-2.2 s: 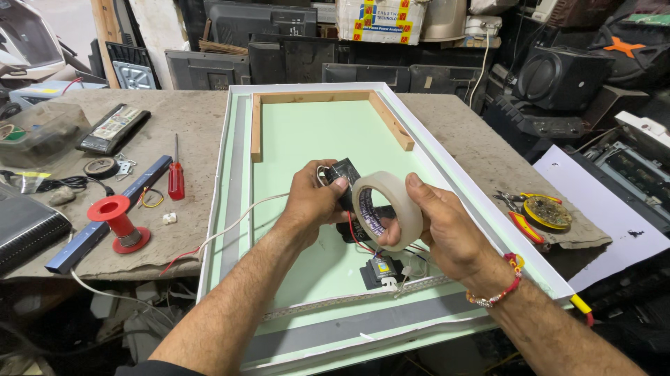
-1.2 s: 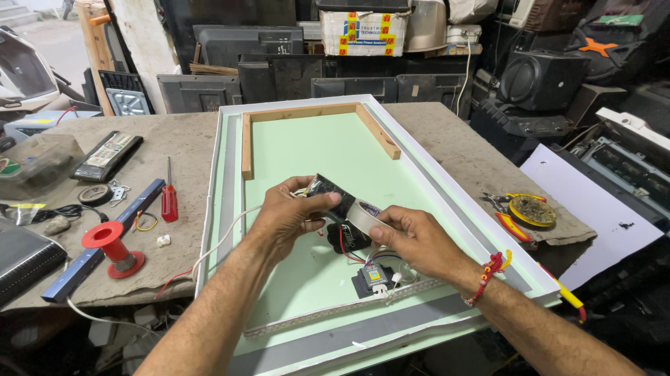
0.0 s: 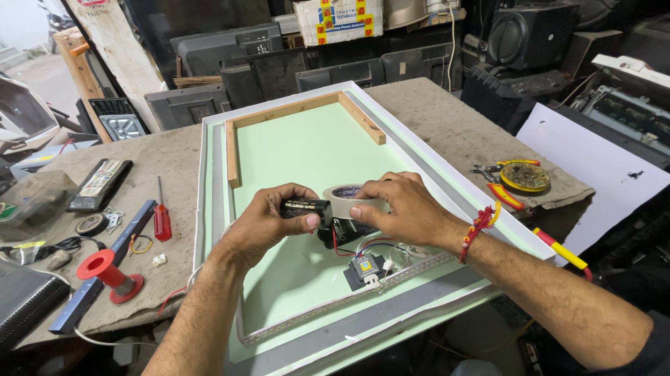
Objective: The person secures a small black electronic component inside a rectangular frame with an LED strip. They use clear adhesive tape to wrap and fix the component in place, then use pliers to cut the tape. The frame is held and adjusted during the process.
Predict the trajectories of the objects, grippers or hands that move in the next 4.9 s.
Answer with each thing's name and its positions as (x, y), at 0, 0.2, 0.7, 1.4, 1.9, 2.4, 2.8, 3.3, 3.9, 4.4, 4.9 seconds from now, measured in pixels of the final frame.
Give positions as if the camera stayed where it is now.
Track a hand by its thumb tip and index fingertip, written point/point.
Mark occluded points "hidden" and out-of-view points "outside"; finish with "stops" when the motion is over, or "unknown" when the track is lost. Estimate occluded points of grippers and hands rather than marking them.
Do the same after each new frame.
roll of clear adhesive tape: (352, 202) (348, 210) (350, 204) (364, 198) (354, 182) (353, 186) (354, 187) (354, 199) (339, 166) (327, 165) (326, 193)
small black electronic component with wires: (306, 211) (307, 217) (312, 212) (322, 207) (338, 215) (341, 218) (348, 226) (355, 229) (337, 217) (323, 217) (315, 217)
left hand: (321, 222)/(318, 207) (322, 229)/(317, 213) (334, 224)/(294, 181) (332, 231)/(292, 162) (345, 244)/(337, 193) (338, 233)/(337, 182) (351, 247)/(337, 179) (360, 249)/(350, 177) (343, 210)/(333, 208) (324, 204)/(308, 204) (306, 197)/(312, 185)
right hand: (355, 215)/(360, 207) (353, 220)/(358, 213) (352, 222)/(355, 212) (371, 233)/(367, 215) (355, 208)/(358, 196) (358, 215)/(361, 202) (362, 217)/(356, 206) (327, 190)/(341, 198) (347, 150)/(343, 163) (349, 152)/(333, 157) (349, 172)/(339, 200)

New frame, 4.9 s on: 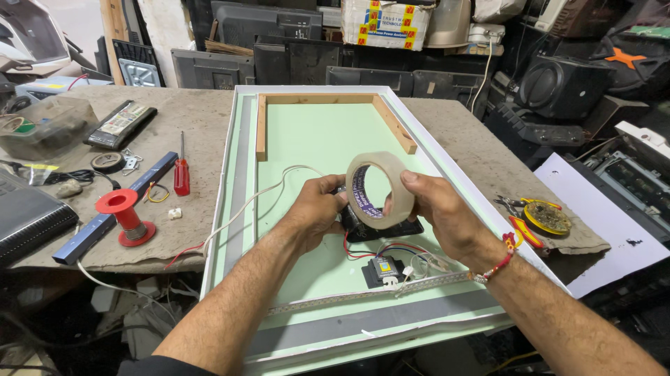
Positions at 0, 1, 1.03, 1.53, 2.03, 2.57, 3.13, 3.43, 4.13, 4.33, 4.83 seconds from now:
roll of clear adhesive tape: (379, 190) (388, 229) (388, 229) (394, 215) (401, 211) (386, 212) stops
small black electronic component with wires: (349, 211) (341, 189) (342, 189) (339, 180) (347, 188) (339, 184) (341, 184) (342, 185) (333, 190) stops
yellow-handled soldering iron: (575, 302) (575, 302) (575, 302) (575, 302) (575, 302) (575, 302) (629, 310) (643, 256) (412, 161) (421, 158) (431, 169)
left hand: (347, 190)/(351, 179) (351, 191)/(332, 176) (355, 196)/(333, 175) (353, 187)/(325, 157) (359, 199)/(337, 158) (349, 194)/(329, 152) (354, 190)/(326, 154) (351, 190)/(322, 154) (342, 194)/(310, 156) stops
right hand: (409, 176)/(384, 200) (395, 215)/(396, 241) (395, 215)/(397, 242) (398, 212)/(413, 225) (401, 240)/(414, 230) (642, 298)/(595, 303) (633, 283)/(612, 287) outside/(669, 271) (411, 148)/(408, 167) (422, 143)/(415, 164) (429, 158)/(422, 177)

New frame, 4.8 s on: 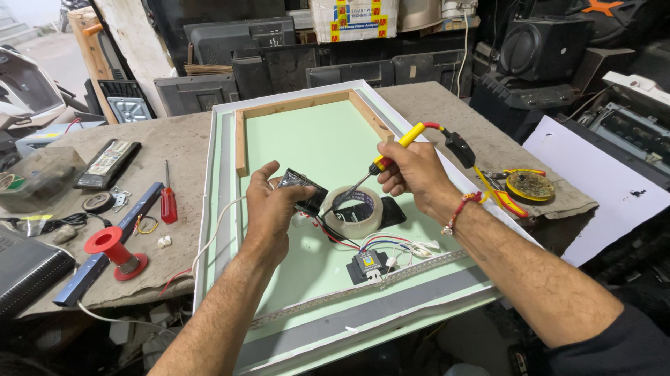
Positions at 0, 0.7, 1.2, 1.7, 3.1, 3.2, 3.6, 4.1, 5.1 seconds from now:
roll of clear adhesive tape: (353, 211) (353, 211) (353, 211) (353, 211) (355, 204) (357, 198) (481, 125) (482, 132) (484, 146)
small black electronic component with wires: (303, 191) (283, 189) (307, 192) (324, 181) (310, 197) (306, 198) (323, 187) (340, 181) (290, 247)
yellow-handled soldering iron: (389, 157) outside (567, 255) hidden hidden hidden (561, 257) (561, 257) hidden
left hand: (308, 192)/(276, 166) (288, 185)/(276, 167) (305, 182)/(308, 176) (316, 162)/(319, 161) (306, 175)/(306, 190) (304, 178)/(301, 188) (320, 181)/(317, 179) (333, 176)/(326, 170) (266, 262)/(265, 236)
right hand: (384, 146)/(382, 165) outside (558, 229)/(538, 232) (497, 195)/(482, 186) (383, 220)/(367, 211) (382, 218)/(374, 207) (476, 144)/(483, 126) (404, 156)/(414, 141) (306, 270)/(295, 237)

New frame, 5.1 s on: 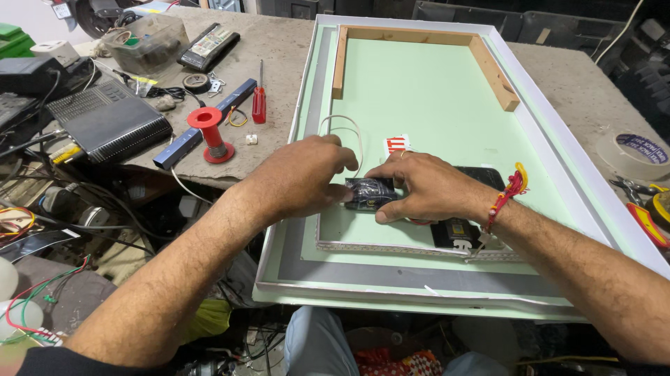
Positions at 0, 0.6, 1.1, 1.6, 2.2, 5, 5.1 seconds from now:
small black electronic component with wires: (370, 194) (367, 190) (438, 167) (463, 177) (459, 174) (448, 172) (448, 172)
left hand: (343, 201)/(349, 174) (354, 209)/(365, 179) (423, 180)/(423, 159) (453, 192)/(459, 168) (446, 190)/(448, 170) unknown
right hand: (379, 224)/(374, 185) (404, 210)/(396, 171) (473, 182)/(471, 164) (489, 168)/(486, 153) (472, 178)/(470, 155) unknown

